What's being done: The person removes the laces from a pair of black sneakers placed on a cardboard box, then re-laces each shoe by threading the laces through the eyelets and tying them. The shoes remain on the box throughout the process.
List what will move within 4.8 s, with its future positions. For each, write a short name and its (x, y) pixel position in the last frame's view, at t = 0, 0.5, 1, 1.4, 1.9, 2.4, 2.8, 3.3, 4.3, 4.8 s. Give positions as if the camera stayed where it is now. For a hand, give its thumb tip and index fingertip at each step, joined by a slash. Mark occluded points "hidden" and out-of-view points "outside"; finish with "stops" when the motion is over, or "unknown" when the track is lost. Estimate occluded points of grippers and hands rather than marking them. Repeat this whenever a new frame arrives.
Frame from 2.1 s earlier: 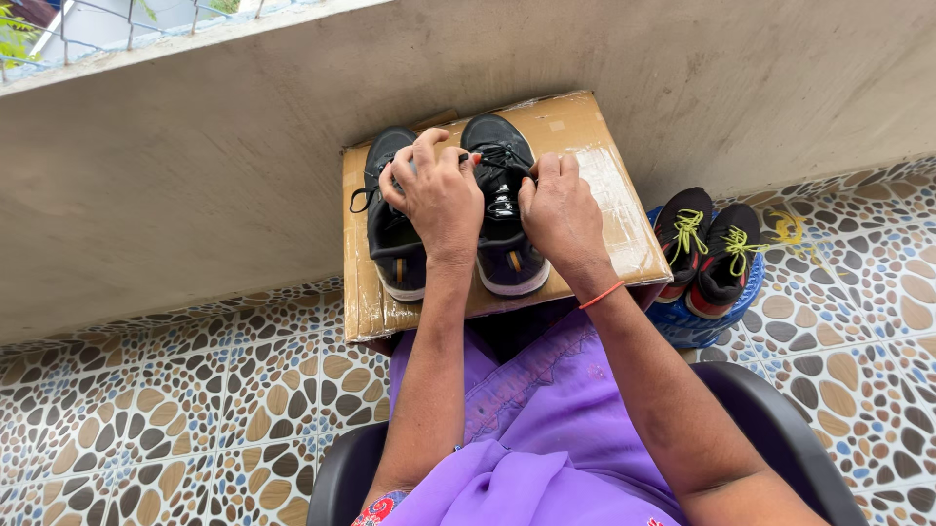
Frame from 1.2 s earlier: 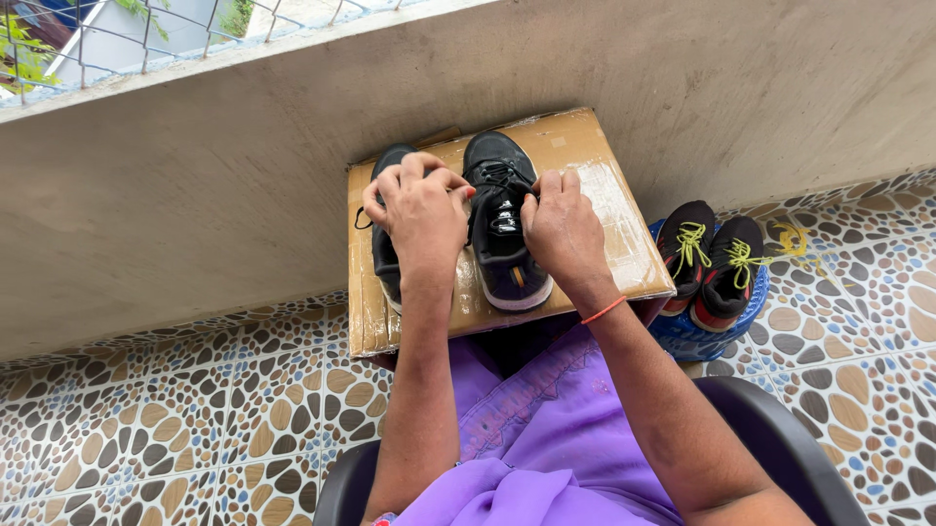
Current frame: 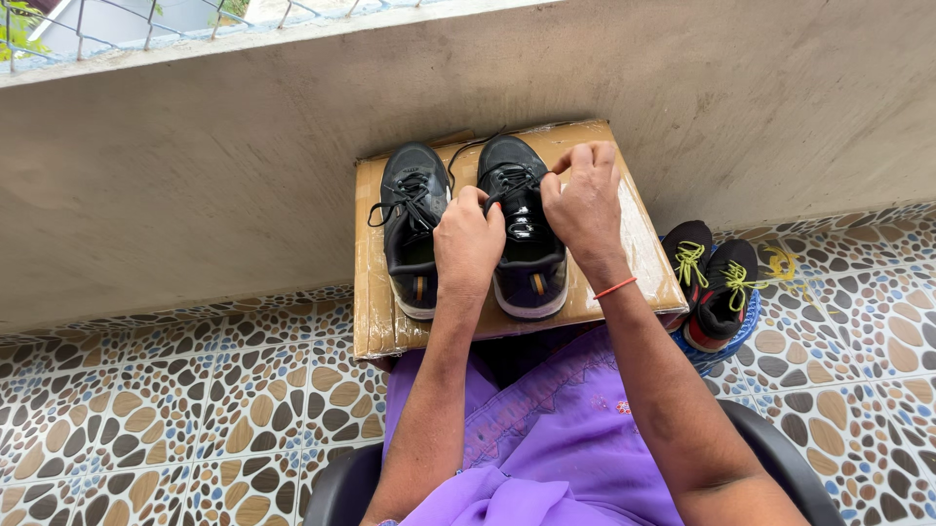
black shoelace: (513, 181) (506, 184) (506, 185) (507, 185) (507, 184) (518, 183) (523, 183) stops
left hand: (494, 203)/(481, 203) (495, 203)/(483, 204) (497, 206)/(482, 205) (495, 205)/(481, 207) (495, 202)/(483, 202) (496, 205)/(483, 204) (507, 185)/(510, 181) (520, 182)/(516, 178) (520, 192)/(508, 185) (534, 203)/(534, 199)
right hand: (553, 178)/(561, 168) (522, 202)/(527, 198) (514, 192)/(524, 192) (513, 208)/(520, 199) (508, 205)/(520, 186) (596, 156)/(608, 152) (545, 206)/(558, 197) (554, 199)/(563, 188) stops

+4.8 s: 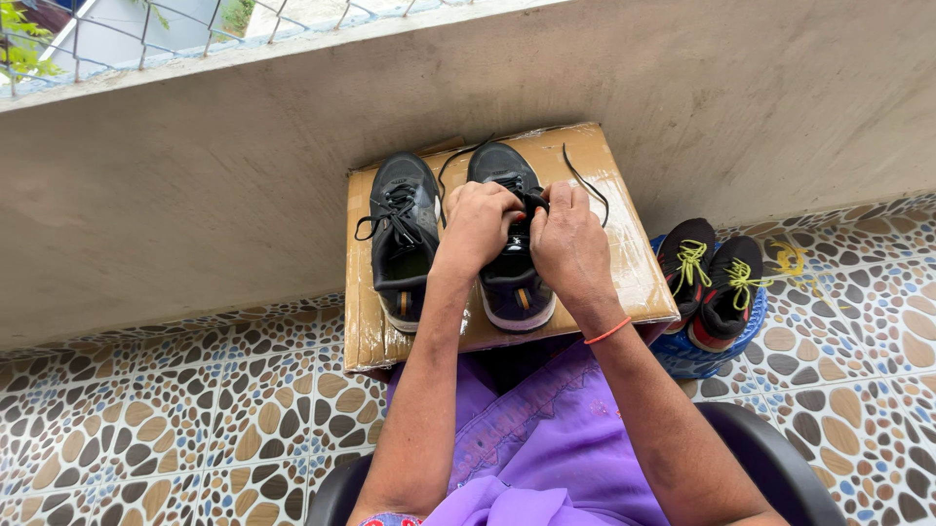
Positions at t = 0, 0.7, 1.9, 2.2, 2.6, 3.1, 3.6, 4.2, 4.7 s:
left hand: (523, 211)/(522, 207) (505, 167)/(515, 182) (498, 170)/(514, 186) (502, 186)/(521, 197) (486, 161)/(507, 175) (510, 180)/(501, 177) (473, 159)/(486, 166) (498, 232)/(481, 242) (487, 222)/(466, 215)
right hand: (538, 209)/(548, 196) (539, 207)/(548, 193) (539, 209)/(551, 193) (543, 208)/(553, 194) (544, 207)/(553, 193) (542, 206)/(552, 193) (542, 207)/(552, 193) (535, 175)/(533, 172) (518, 177)/(522, 176)

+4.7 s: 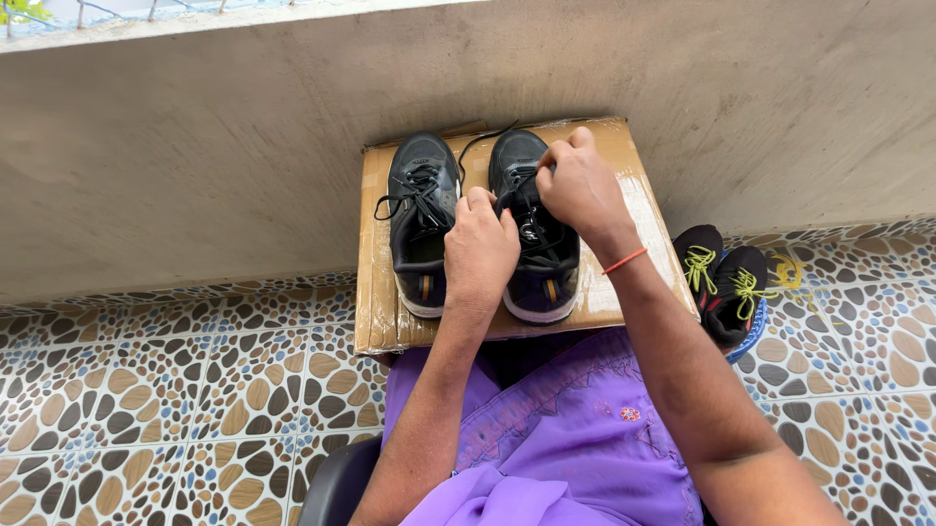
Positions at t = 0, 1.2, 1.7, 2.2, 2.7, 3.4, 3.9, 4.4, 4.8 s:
left hand: (508, 211)/(488, 202) (503, 213)/(483, 209) (504, 212)/(484, 208) (505, 210)/(487, 204) (515, 196)/(497, 202) (500, 188)/(486, 203) stops
right hand: (542, 168)/(546, 167) (527, 187)/(534, 181) (521, 188)/(532, 174) (557, 166)/(565, 148) (543, 182)/(548, 155) (580, 152)/(592, 153) (536, 170)/(547, 171) (516, 191)/(529, 192) (565, 168)/(575, 174)

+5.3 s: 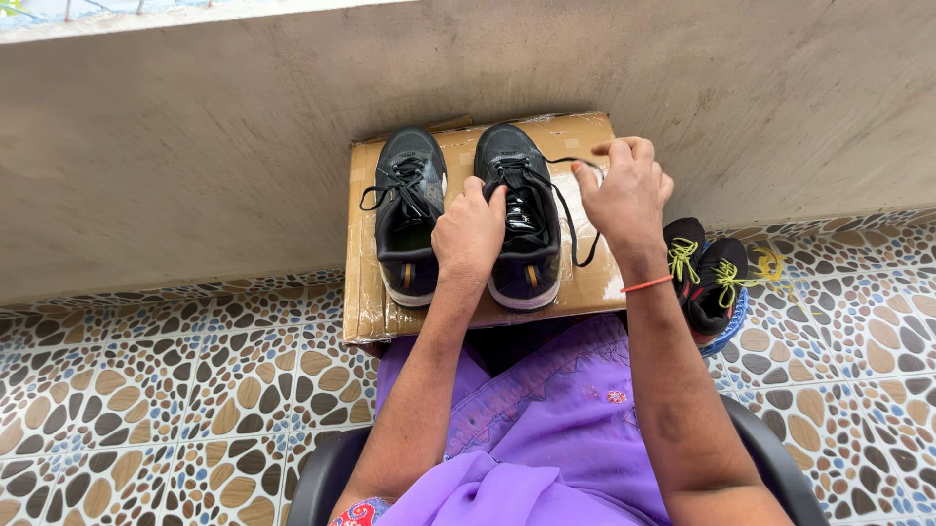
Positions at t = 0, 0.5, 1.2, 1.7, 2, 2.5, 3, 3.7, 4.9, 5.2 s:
left hand: (502, 187)/(477, 192) (522, 163)/(526, 157) (518, 163)/(521, 162) (510, 153)/(511, 154) (518, 159)/(520, 159) (514, 161)/(517, 159) (512, 159)/(514, 161) (513, 159)/(516, 156) (513, 163)/(515, 162) (519, 168)/(522, 167)
right hand: (579, 167)/(599, 153) (546, 199)/(552, 191) (549, 202)/(555, 198) stops

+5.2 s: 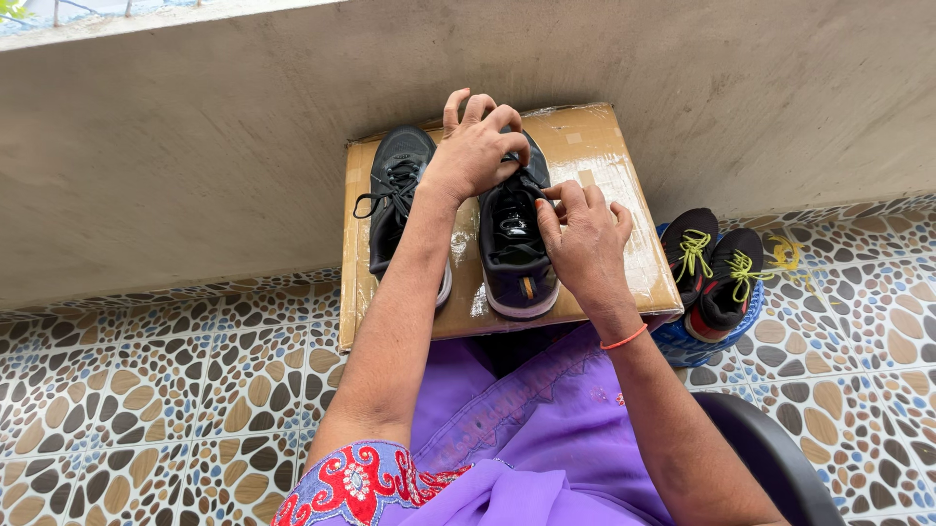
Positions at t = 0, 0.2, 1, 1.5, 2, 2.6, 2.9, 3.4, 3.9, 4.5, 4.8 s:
black shoelace: (519, 169) (512, 164) (508, 167) (503, 167) (503, 167) (497, 167) (509, 160) (512, 157) (507, 160) (500, 166) (519, 163)
left hand: (516, 166)/(519, 166) (506, 149)/(507, 152) (503, 147)/(505, 146) (484, 133)/(488, 131) (506, 194)/(481, 174) (488, 190)/(478, 174) stops
right hand: (540, 208)/(548, 202) (540, 208)/(548, 201) (537, 208)/(545, 202) (537, 207)/(544, 201) (517, 157)/(519, 157) (508, 164)/(513, 155) (543, 150)/(536, 125) (544, 132)/(552, 124) (521, 152)/(526, 150) (511, 167)/(521, 159) (582, 168)/(610, 145)

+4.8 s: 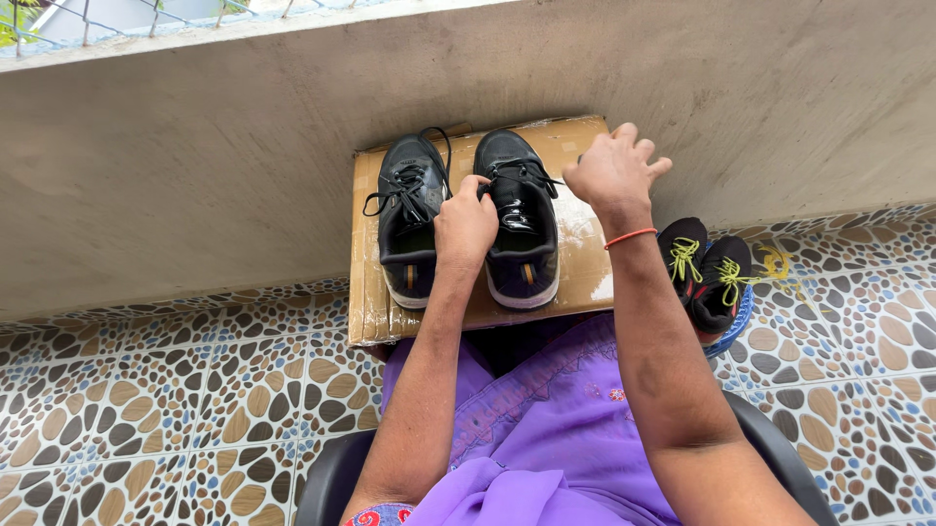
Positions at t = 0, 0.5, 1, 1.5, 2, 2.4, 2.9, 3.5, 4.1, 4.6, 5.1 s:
black shoelace: (518, 169) (497, 171) (494, 172) (505, 168) (515, 162) (499, 170) (504, 161) (506, 155) (522, 168) stops
left hand: (485, 195)/(482, 183) (485, 193)/(482, 183) (484, 195)/(480, 184) (485, 196)/(481, 185) (485, 194)/(481, 183) (485, 195)/(481, 184) (485, 193)/(481, 183) (483, 194)/(479, 183) (513, 160)/(516, 149) (506, 141)/(505, 137) (501, 140)/(501, 140)
right hand: (578, 173)/(604, 151) (508, 175)/(506, 170) (501, 173)/(502, 167) (517, 163)/(515, 159) (553, 155)/(554, 146) (507, 176)/(510, 171) (513, 167)/(510, 152) (528, 141)/(537, 137) (520, 205)/(541, 189) (530, 206)/(539, 194) (530, 205)/(538, 194)

